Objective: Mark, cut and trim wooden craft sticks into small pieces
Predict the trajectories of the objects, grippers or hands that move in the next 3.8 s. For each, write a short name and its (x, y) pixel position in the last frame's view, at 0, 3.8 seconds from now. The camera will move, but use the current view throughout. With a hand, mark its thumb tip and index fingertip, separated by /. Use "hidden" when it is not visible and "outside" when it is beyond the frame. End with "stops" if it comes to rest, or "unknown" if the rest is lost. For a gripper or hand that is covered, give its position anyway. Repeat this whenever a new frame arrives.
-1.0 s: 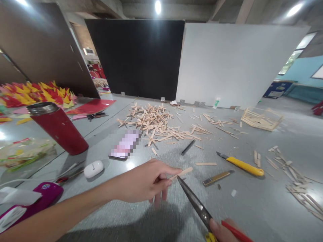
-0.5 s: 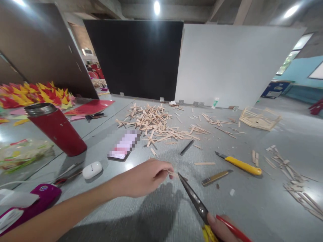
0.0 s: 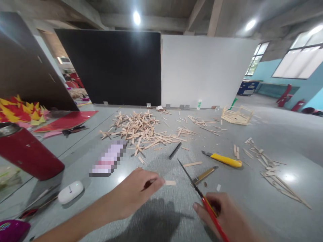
scissors with red and yellow handles: (203, 198) (197, 207)
left hand: (163, 178)/(145, 190) (163, 192)/(165, 205)

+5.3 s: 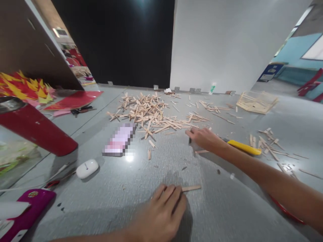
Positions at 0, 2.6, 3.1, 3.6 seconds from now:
wooden craft stick: (188, 189) (193, 184) (189, 183) (189, 183)
black pen: (190, 140) hidden (223, 179) (217, 175)

